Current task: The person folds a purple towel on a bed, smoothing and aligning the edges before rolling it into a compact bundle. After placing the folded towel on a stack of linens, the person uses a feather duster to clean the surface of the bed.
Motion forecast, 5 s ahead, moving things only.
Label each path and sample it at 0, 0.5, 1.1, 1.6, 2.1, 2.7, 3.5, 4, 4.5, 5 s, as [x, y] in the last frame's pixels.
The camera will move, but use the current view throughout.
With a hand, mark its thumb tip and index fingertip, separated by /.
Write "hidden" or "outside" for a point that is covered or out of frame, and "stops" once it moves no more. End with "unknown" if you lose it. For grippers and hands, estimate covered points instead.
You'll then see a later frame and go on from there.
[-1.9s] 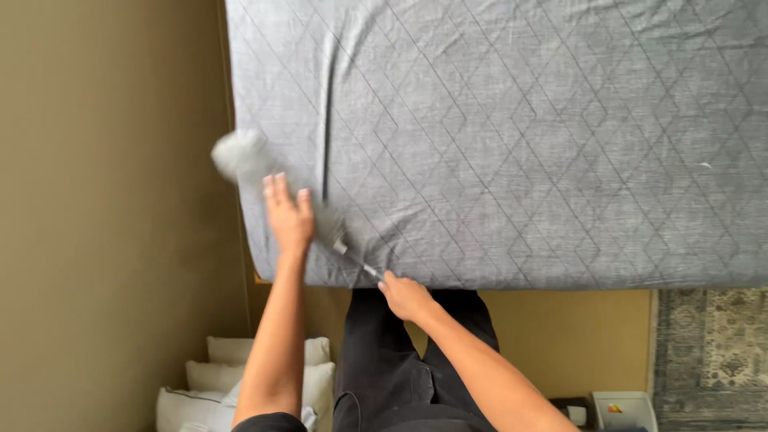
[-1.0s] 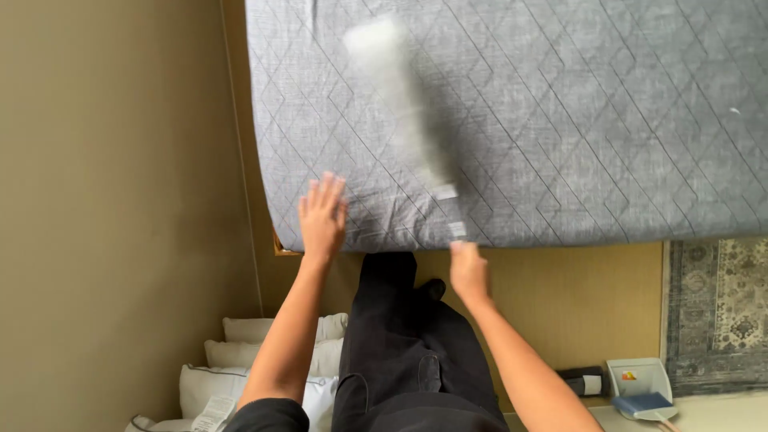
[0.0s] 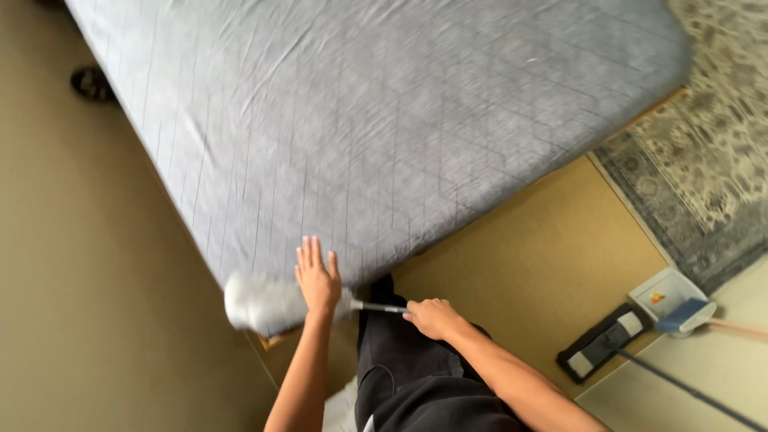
white feather duster: [330, 305] [599, 226] [582, 148] [596, 96] outside outside outside outside outside outside
left hand: [330, 252]/[310, 237] [463, 231]/[456, 196] [506, 209]/[482, 185] [559, 82]/[535, 86] [649, 103]/[620, 81] [701, 11]/[670, 22] outside outside outside outside
right hand: [407, 311]/[418, 313] [565, 288]/[554, 299] [645, 213]/[641, 225] [685, 157]/[686, 174] outside outside outside outside outside outside

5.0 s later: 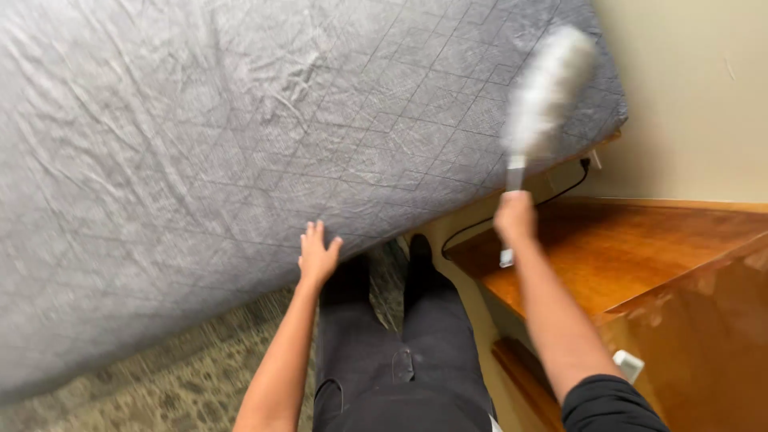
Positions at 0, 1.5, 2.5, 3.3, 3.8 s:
white feather duster: [534, 122] [337, 221] [319, 181] [226, 320] [141, 299]
left hand: [341, 240]/[318, 220] [330, 253]/[303, 252] [175, 353]/[154, 352] [193, 292]/[166, 288] [107, 311]/[86, 310]
right hand: [507, 195]/[508, 200] [423, 233]/[420, 232] [306, 243]/[315, 253] [280, 291]/[294, 278] [213, 283]/[230, 279]

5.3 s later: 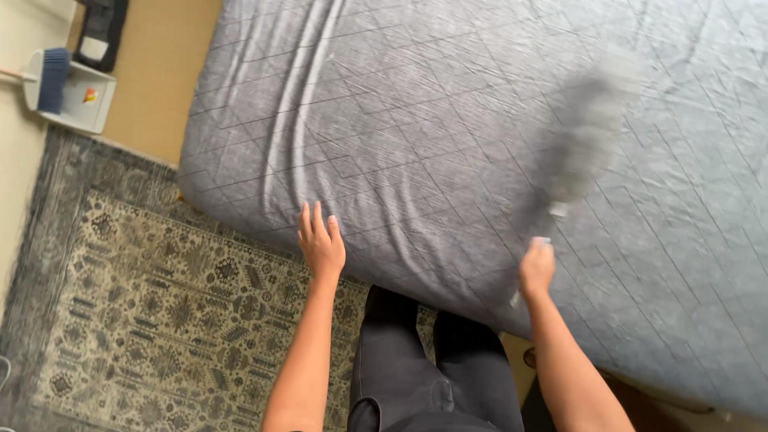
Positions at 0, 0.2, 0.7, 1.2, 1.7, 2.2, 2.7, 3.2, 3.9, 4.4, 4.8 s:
white feather duster: [574, 162] [466, 193] [639, 318] [542, 317] outside outside outside [760, 218] [756, 173] [467, 215] [635, 219]
left hand: [331, 217]/[316, 201] [360, 224]/[344, 206] [467, 294]/[451, 266] [504, 261]/[482, 259] [606, 291]/[591, 254] [717, 270]/[717, 214] [752, 204]/outside [728, 222]/[721, 175] [543, 230]/[507, 201] [473, 247]/[434, 219] [468, 278]/[436, 241]
right hand: [537, 237]/[530, 248] [466, 280]/[471, 281] [630, 396]/[621, 400] [584, 393]/[579, 387] [725, 369]/[704, 368] outside outside outside [734, 252]/[723, 258] [546, 257]/[549, 256] [570, 290]/[575, 297]

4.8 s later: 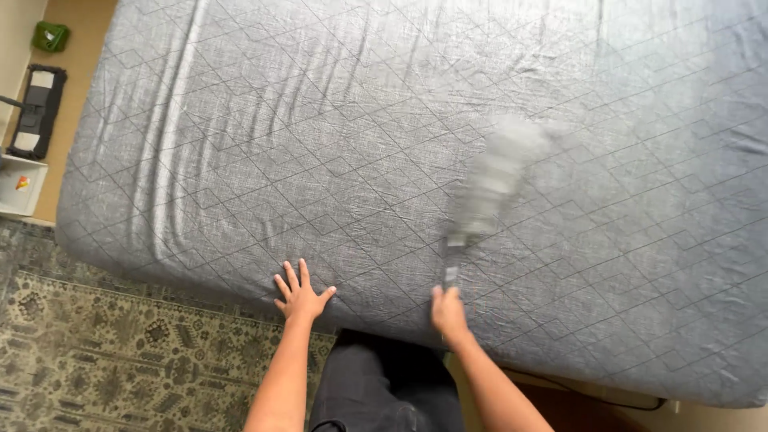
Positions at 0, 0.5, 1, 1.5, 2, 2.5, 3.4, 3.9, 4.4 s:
white feather duster: [480, 210] [566, 203] [135, 158] [496, 219] [167, 63] [60, 96] [279, 166] [20, 260] [67, 214]
left hand: [335, 289]/[300, 259] [266, 266]/[252, 232] [185, 227]/[159, 188] [166, 181]/[131, 153] [110, 123]/[77, 119] [103, 131]/[101, 134] [72, 237]/[72, 242] [25, 198]/[30, 184] [54, 271]/[77, 243]
right hand: [438, 287]/[449, 294] [508, 237]/[493, 249] [213, 209]/[229, 209] [439, 219]/[430, 224] [220, 128]/[230, 134] [126, 140]/[143, 146] [216, 260]/[219, 278] [76, 313]/[92, 316] [79, 308]/[98, 312]

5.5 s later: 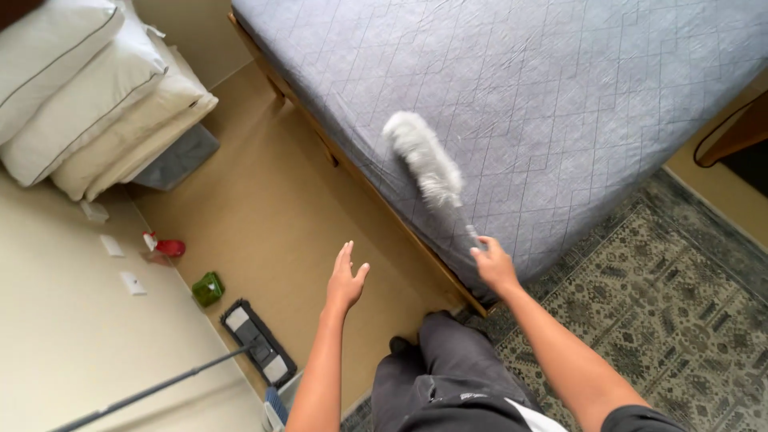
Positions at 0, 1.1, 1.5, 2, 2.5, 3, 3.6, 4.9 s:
white feather duster: [437, 180] [519, 140] [301, 59] [375, 97] [371, 110] outside outside outside
left hand: [366, 269]/[348, 244] [333, 121]/[336, 100] [297, 93]/[306, 76] [290, 82]/[304, 68] [255, 53]/[268, 35] [237, 3]/outside outside outside
right hand: [473, 249]/[479, 242] [458, 163]/[453, 176] [318, 107]/[325, 118] [317, 130]/[318, 136] [311, 136]/[310, 136] [228, 28]/[231, 36] [259, 27]/[263, 32] outside

